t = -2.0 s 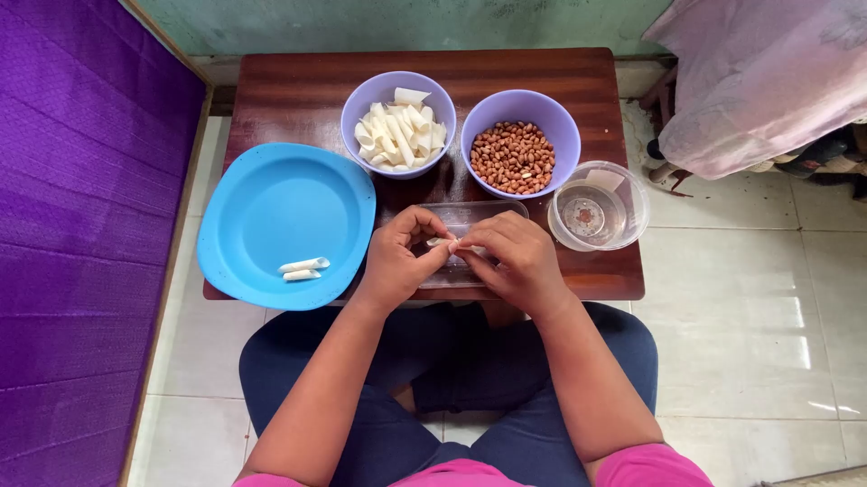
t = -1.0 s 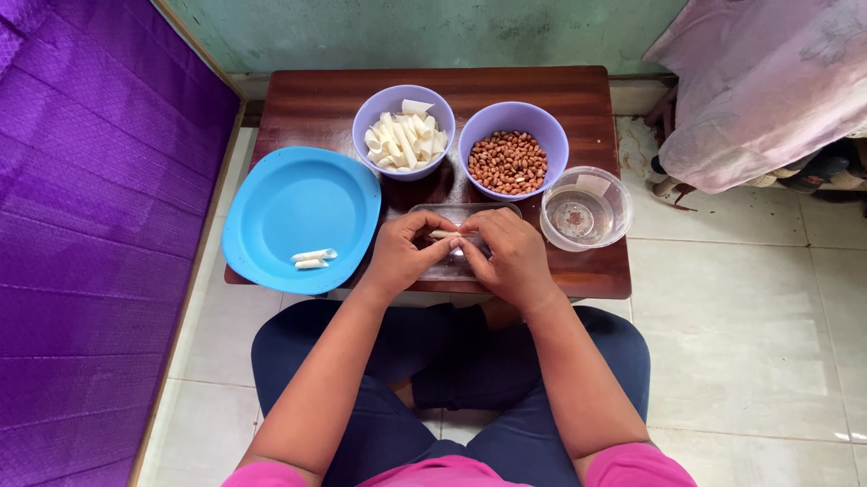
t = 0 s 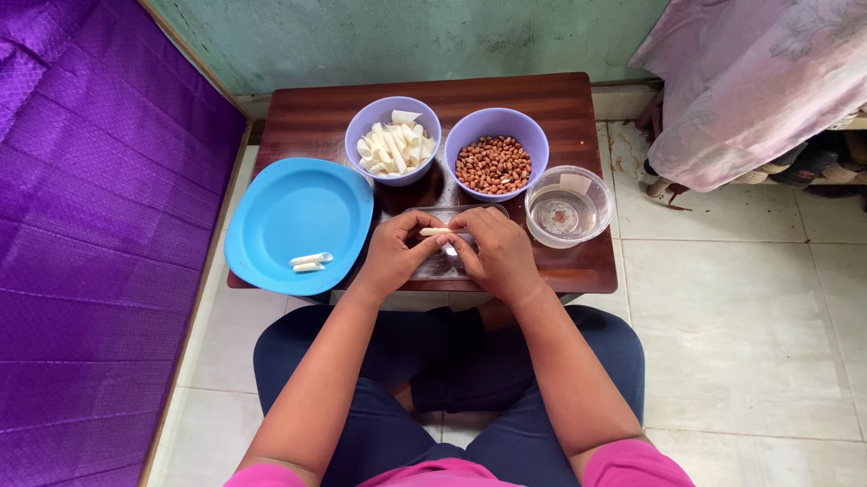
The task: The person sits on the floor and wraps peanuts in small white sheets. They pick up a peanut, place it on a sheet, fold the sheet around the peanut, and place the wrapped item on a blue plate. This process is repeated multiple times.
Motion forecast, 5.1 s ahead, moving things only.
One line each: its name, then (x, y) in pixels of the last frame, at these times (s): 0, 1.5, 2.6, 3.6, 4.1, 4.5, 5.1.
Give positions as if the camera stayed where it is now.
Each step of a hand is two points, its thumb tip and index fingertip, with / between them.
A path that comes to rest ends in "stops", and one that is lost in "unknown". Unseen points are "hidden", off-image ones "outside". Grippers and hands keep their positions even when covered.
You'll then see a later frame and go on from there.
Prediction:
rolled white wrapper: (436, 231) (440, 232) (445, 228) (442, 231) (436, 231) (443, 223) (449, 218)
left hand: (448, 241)/(444, 231) (444, 241)/(442, 233) (439, 235)/(439, 233) (452, 243)/(446, 224) (447, 242)/(443, 234) (448, 242)/(443, 223) (432, 224)/(429, 204)

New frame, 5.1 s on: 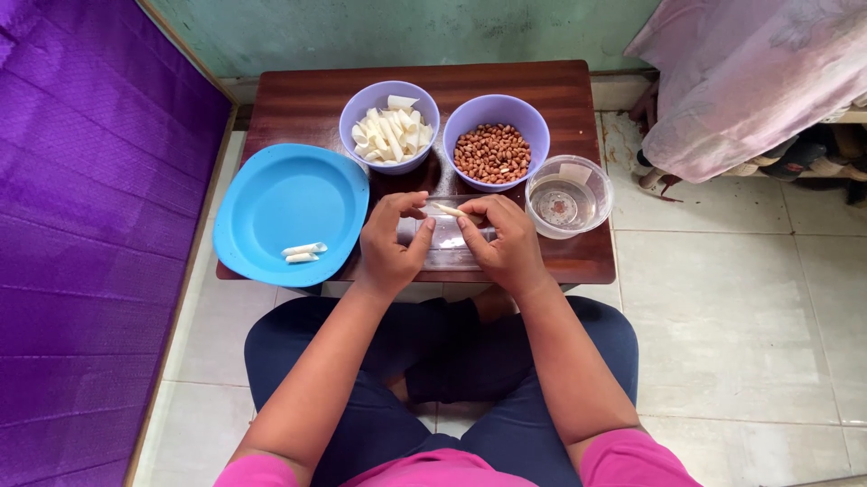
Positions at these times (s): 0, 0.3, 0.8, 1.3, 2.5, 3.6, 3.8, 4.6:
rolled white wrapper: (448, 210) (447, 212) (448, 218) (445, 220) (443, 229) (304, 213) (307, 219) (315, 235)
left hand: (432, 215)/(429, 194) (437, 220)/(436, 201) (435, 223)/(434, 215) (431, 222)/(432, 216) (430, 233)/(425, 223) (262, 241)/(258, 225) (260, 236)/(263, 221) (261, 242)/(280, 235)
right hand: (460, 217)/(460, 213) (459, 220)/(461, 214) (459, 225)/(461, 221) (458, 227)/(460, 223) (448, 236)/(450, 232) (294, 215)/(284, 213) (301, 217)/(298, 216) (295, 231)/(287, 234)

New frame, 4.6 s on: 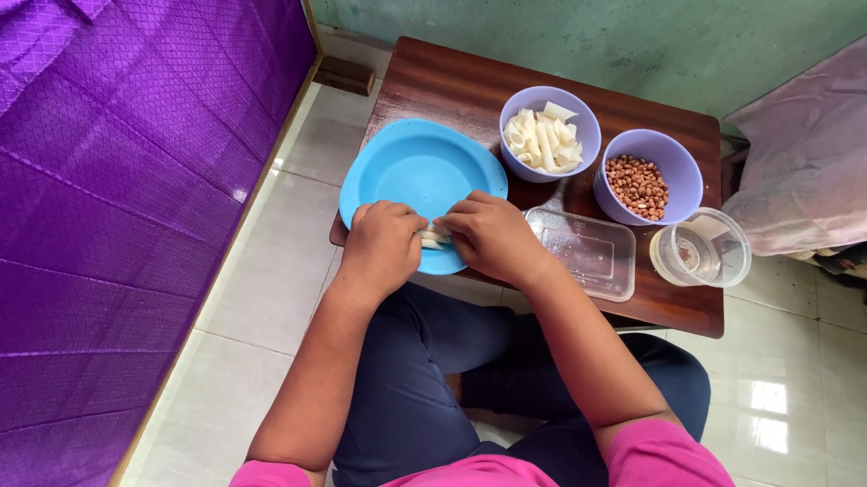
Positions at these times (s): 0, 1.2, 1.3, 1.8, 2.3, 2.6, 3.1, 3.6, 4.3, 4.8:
left hand: (410, 230)/(426, 227) (565, 330)/(570, 276) (584, 329)/(593, 276) (614, 314)/(632, 252) (611, 320)/(619, 262) (607, 322)/(619, 262) (611, 321)/(620, 263) (633, 337)/(635, 300) (632, 207)/(632, 188) (615, 218)/(628, 177)
right hand: (455, 229)/(444, 230) (563, 311)/(570, 277) (583, 308)/(591, 275) (628, 299)/(644, 261) (618, 309)/(636, 262) (612, 310)/(633, 261) (615, 312)/(639, 262) (662, 326)/(682, 296) (669, 218)/(673, 189) (656, 222)/(655, 185)

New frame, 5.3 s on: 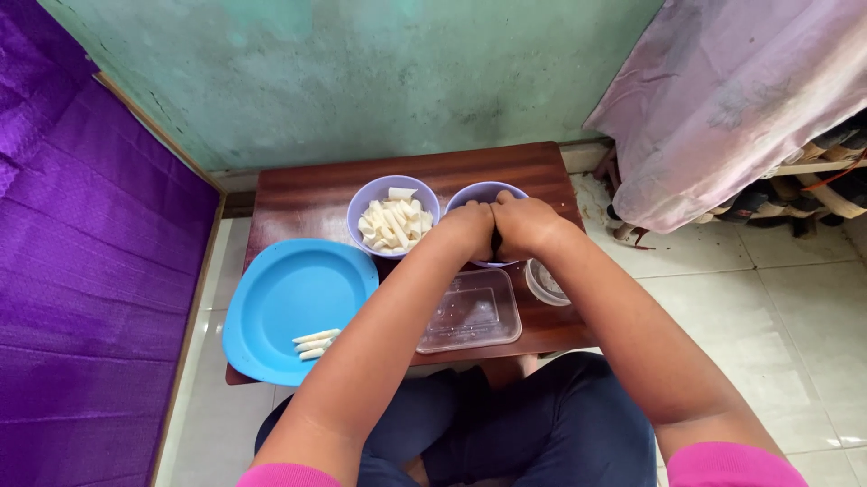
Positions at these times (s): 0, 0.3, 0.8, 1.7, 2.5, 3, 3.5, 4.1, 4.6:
handful of peanuts: hidden hidden hidden hidden (495, 226) (494, 221) (497, 199) (498, 224) (498, 207)
left hand: (484, 251)/(485, 216) (480, 247)/(485, 220) (477, 238)/(484, 226) (478, 240)/(477, 233) (476, 235)/(479, 231) (475, 233)/(480, 225) (486, 213)/(485, 206) (481, 244)/(484, 209) (482, 213)/(481, 211)
right hand: (506, 251)/(501, 222) (505, 250)/(500, 224) (505, 244)/(501, 224) (502, 241)/(506, 233) (500, 234)/(506, 232) (499, 235)/(501, 230) (498, 219)/(494, 221) (499, 250)/(500, 224) (498, 230)/(500, 220)

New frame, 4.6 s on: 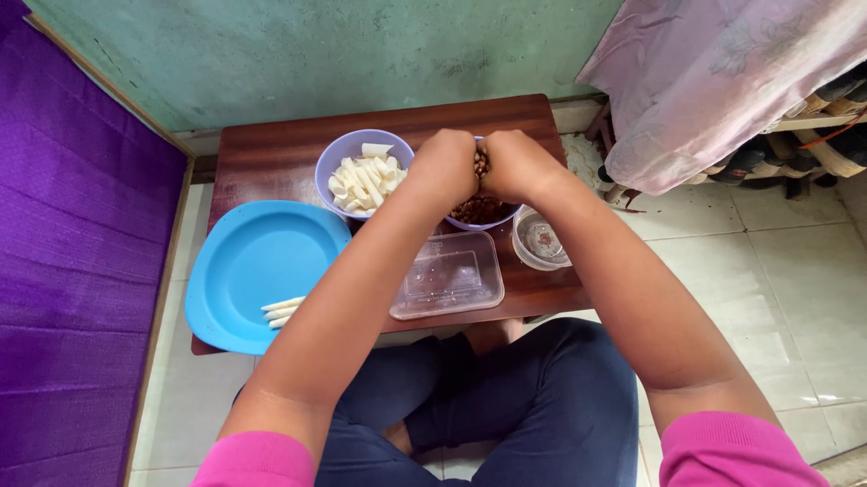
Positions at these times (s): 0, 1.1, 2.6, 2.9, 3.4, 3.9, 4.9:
left hand: (464, 168)/(463, 167) (469, 302)/(480, 286) (478, 229)/(486, 208) (453, 219)/(478, 190) (465, 219)/(477, 187) (413, 246)/(419, 232) (376, 237)/(378, 191)
right hand: (482, 187)/(484, 176) (497, 308)/(481, 293) (492, 210)/(479, 203) (479, 211)/(466, 173) (478, 221)/(467, 180) (426, 240)/(421, 218) (393, 221)/(381, 204)

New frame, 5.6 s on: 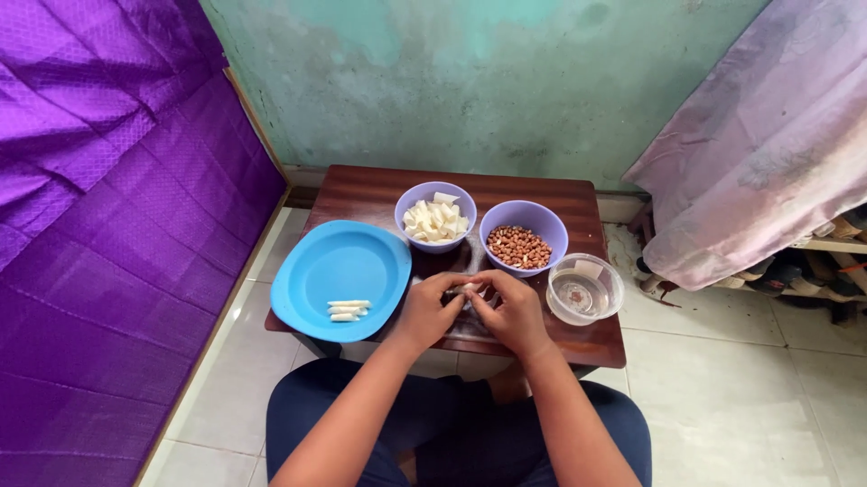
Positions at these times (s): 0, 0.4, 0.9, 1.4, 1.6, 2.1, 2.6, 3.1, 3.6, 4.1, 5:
small white wrapper sheet: (469, 288) (466, 282) (467, 287) (467, 285) (459, 283) (464, 293) (466, 294) (459, 286) (462, 289) (461, 290) (435, 223)
left hand: (465, 297)/(472, 281) (471, 298)/(473, 281) (465, 299)/(465, 291) (463, 295)/(462, 288) (459, 293)/(455, 286) (466, 302)/(464, 295) (464, 308)/(465, 299) (463, 301)/(466, 279) (469, 303)/(466, 283) (467, 302)/(464, 289) (439, 232)/(443, 216)
right hand: (468, 296)/(471, 283) (471, 287)/(474, 270) (474, 294)/(474, 273) (486, 279)/(483, 270) (493, 278)/(491, 270) (478, 295)/(479, 277) (479, 297)/(479, 292) (479, 301)/(480, 290) (481, 302)/(480, 281) (486, 295)/(484, 279) (453, 225)/(448, 221)

